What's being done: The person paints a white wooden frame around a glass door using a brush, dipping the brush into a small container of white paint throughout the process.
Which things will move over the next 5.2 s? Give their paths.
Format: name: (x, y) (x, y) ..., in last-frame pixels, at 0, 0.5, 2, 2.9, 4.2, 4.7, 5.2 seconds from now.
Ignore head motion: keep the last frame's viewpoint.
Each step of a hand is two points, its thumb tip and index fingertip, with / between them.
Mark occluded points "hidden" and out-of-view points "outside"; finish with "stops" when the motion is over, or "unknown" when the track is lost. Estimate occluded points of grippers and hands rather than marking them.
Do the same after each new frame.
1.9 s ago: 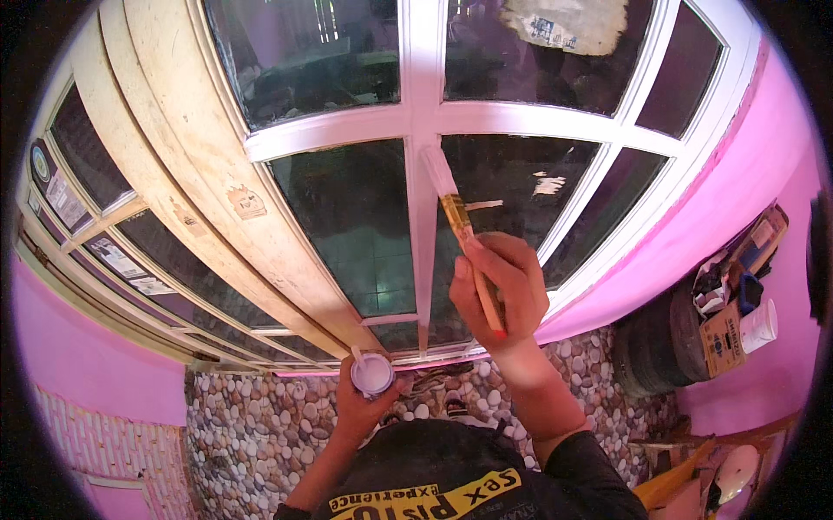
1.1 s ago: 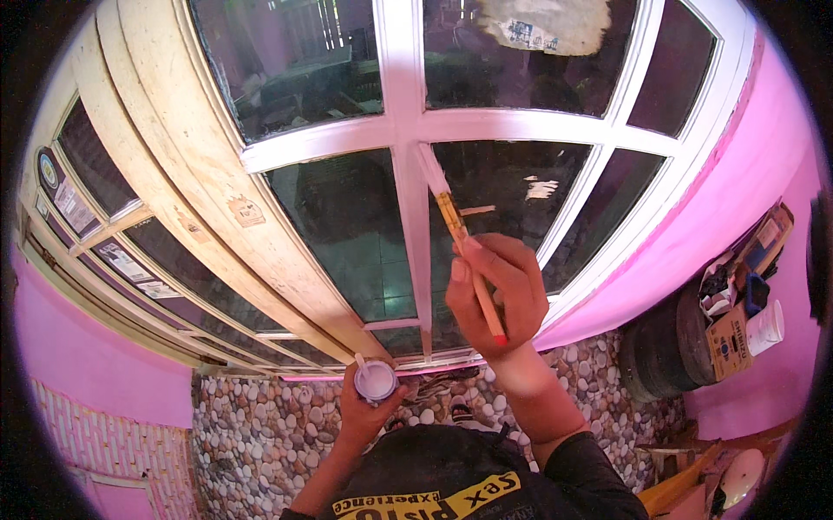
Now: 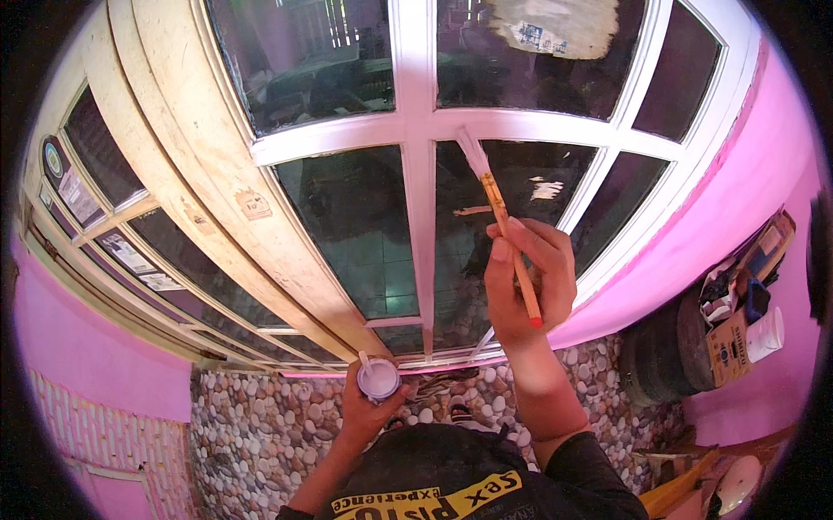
wooden paintbrush with red tip: (498, 213) (540, 209) (568, 218) (616, 219) (604, 212) (624, 233) (472, 362)
small paint can with stir stick: (377, 378) (381, 380) (393, 378) (398, 378) (398, 376) (406, 372) (422, 360)
left hand: (407, 390)/(380, 363) (410, 389)/(385, 365) (423, 389)/(398, 363) (428, 389)/(405, 365) (427, 389)/(403, 357) (434, 383)/(404, 351) (447, 375)/(422, 337)
right hand: (495, 242)/(508, 224) (531, 236)/(547, 221) (563, 239)/(579, 225) (609, 241)/(621, 227) (598, 231)/(611, 216) (619, 253)/(630, 242) (471, 368)/(476, 358)

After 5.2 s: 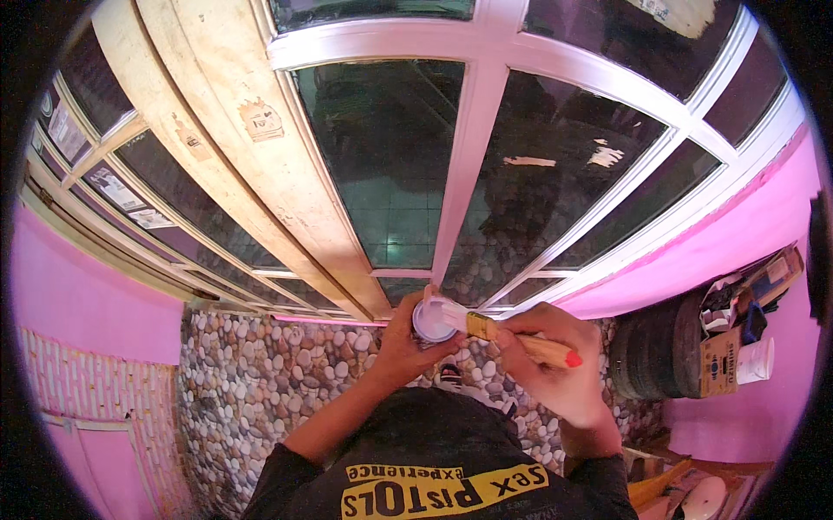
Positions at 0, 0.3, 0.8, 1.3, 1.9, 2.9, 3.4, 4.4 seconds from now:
wooden paintbrush with red tip: (501, 335) (476, 332) (504, 317) (519, 314) (543, 303) (662, 184) (657, 193) (654, 199)
right hand: (499, 342)/(507, 332) (468, 341)/(477, 323) (514, 311)/(514, 310) (546, 296)/(538, 307) (569, 299)/(554, 298) (661, 214)/(668, 197) (646, 217)/(661, 204) (645, 223)/(666, 207)

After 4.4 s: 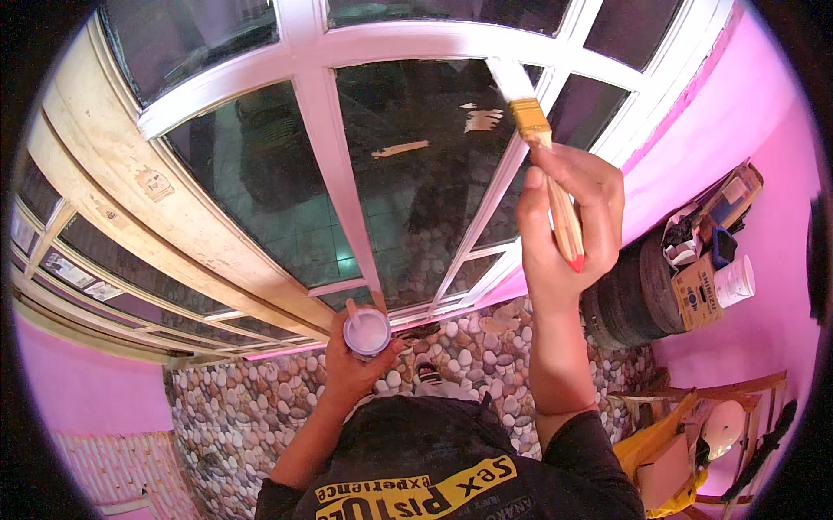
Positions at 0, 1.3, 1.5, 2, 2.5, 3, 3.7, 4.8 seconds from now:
wooden paintbrush with red tip: (539, 147) (538, 155) (506, 171) (517, 155) (473, 145) (470, 158) (579, 141) (401, 356)
left hand: (399, 344)/(368, 314) (397, 347)/(367, 316) (396, 352)/(366, 321) (394, 360)/(364, 329) (384, 346)/(357, 316) (388, 345)/(360, 313) (396, 350)/(369, 316) (400, 346)/(370, 301)
right hand: (538, 176)/(552, 151) (536, 185)/(551, 164) (505, 199)/(512, 176) (513, 180)/(524, 163) (470, 165)/(473, 151) (476, 175)/(478, 160) (573, 164)/(581, 143) (423, 384)/(401, 363)

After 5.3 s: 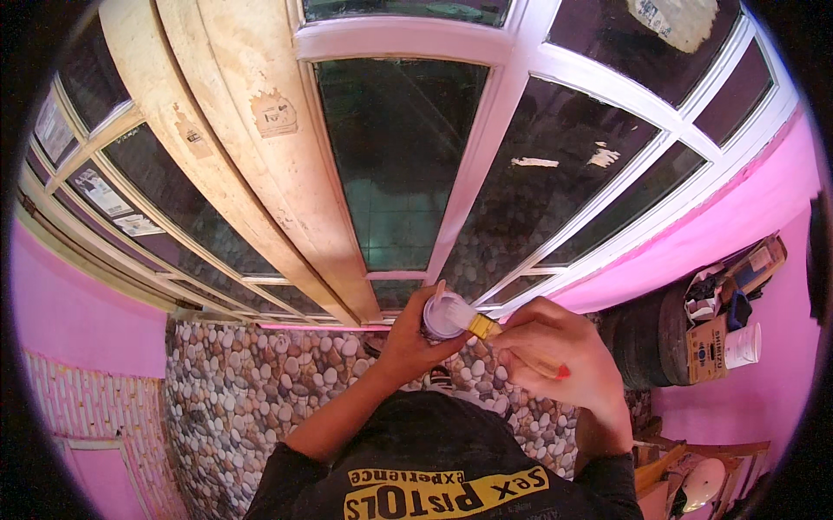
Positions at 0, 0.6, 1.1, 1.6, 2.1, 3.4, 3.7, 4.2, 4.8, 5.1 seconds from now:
wooden paintbrush with red tip: (498, 338) (512, 329) (519, 329) (549, 317) (651, 255) (617, 183) (605, 182) (615, 192) (655, 202) (647, 193)
left hand: (467, 338)/(446, 288) (477, 332)/(457, 283) (476, 332)/(454, 282) (481, 332)/(456, 284) (476, 339)/(453, 297) (461, 341)/(433, 303) (460, 341)/(435, 302) stops
right hand: (509, 364)/(498, 346) (522, 360)/(514, 334) (525, 353)/(521, 331) (570, 318)/(557, 309) (648, 286)/(657, 261) (602, 210)/(626, 202) (599, 216)/(619, 205) (598, 220)/(627, 213) (642, 224)/(663, 220) (636, 214)/(655, 208)

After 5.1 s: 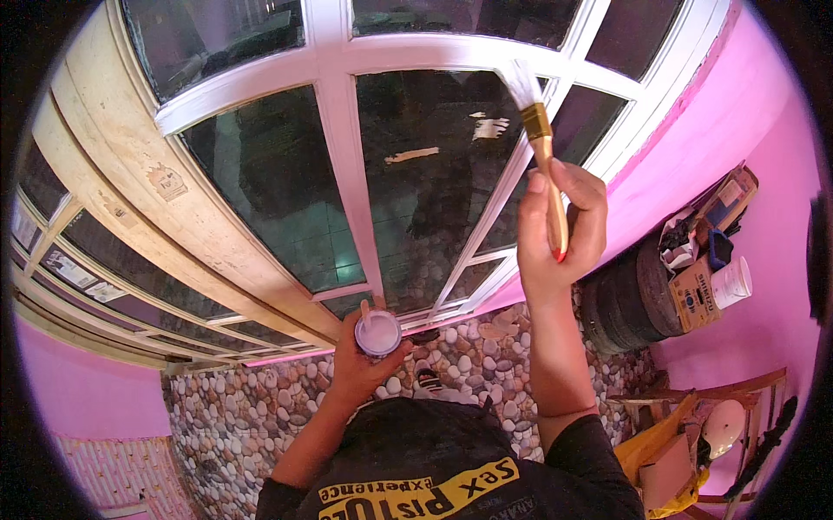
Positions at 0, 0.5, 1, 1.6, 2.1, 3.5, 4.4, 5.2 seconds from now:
wooden paintbrush with red tip: (543, 152) (555, 154) (486, 173) (514, 158) (527, 150) (546, 212) (440, 379) (368, 358)
small paint can with stir stick: (377, 334) (381, 333) (379, 333) (368, 335) (367, 335) (363, 350) (319, 394) (299, 402)
left hand: (408, 348)/(376, 311) (410, 346)/(381, 311) (409, 348)/(376, 313) (400, 350)/(366, 314) (397, 349)/(366, 313) (392, 364)/(362, 331) (343, 411)/(323, 381) (325, 413)/(295, 384)
right hand: (536, 178)/(555, 166) (547, 182)/(566, 171) (479, 211)/(506, 193) (506, 194)/(527, 180) (522, 180)/(540, 165) (541, 234)/(555, 226) (448, 382)/(445, 378) (375, 360)/(373, 355)

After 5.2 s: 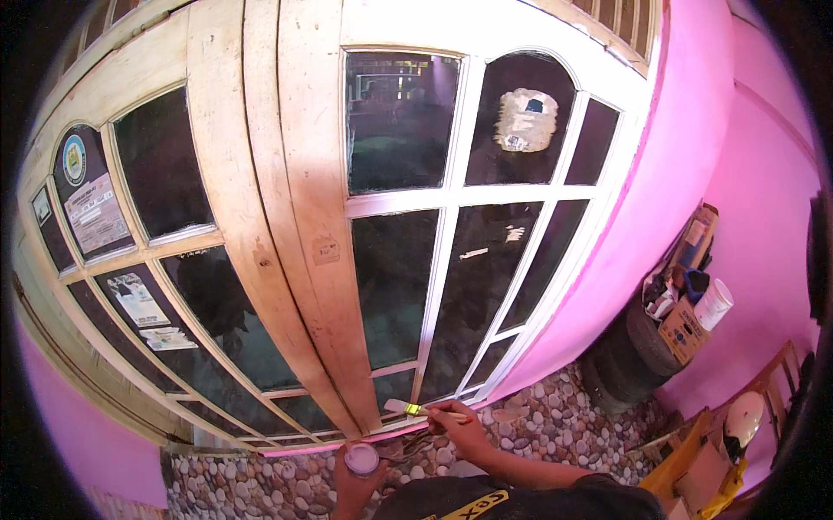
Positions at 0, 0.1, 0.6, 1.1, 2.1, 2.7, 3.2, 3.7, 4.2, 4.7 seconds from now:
wooden paintbrush with red tip: (427, 412) (425, 408) (492, 379) (532, 365) (534, 372) (515, 356) (514, 334) (485, 275) (474, 259) (470, 258)
small paint can with stir stick: (362, 459) (364, 459) (431, 440) (481, 418) (482, 399) (476, 395) (474, 399) (462, 429) (454, 442) (454, 441)
left hand: (388, 465)/(357, 443) (390, 464)/(357, 444) (457, 435)/(419, 433) (502, 410)/(474, 410) (501, 396)/(470, 388) (496, 389)/(461, 384) (494, 391)/(461, 389) (483, 417)/(453, 420) (474, 431)/(444, 434) (473, 431)/(445, 433)
right hand: (434, 412)/(430, 410) (433, 407)/(428, 407) (501, 376)/(495, 376) (543, 362)/(536, 361) (539, 378)/(536, 368) (521, 350)/(520, 349) (527, 324)/(516, 328) (482, 296)/(491, 271) (467, 283)/(484, 255) (465, 284)/(478, 254)

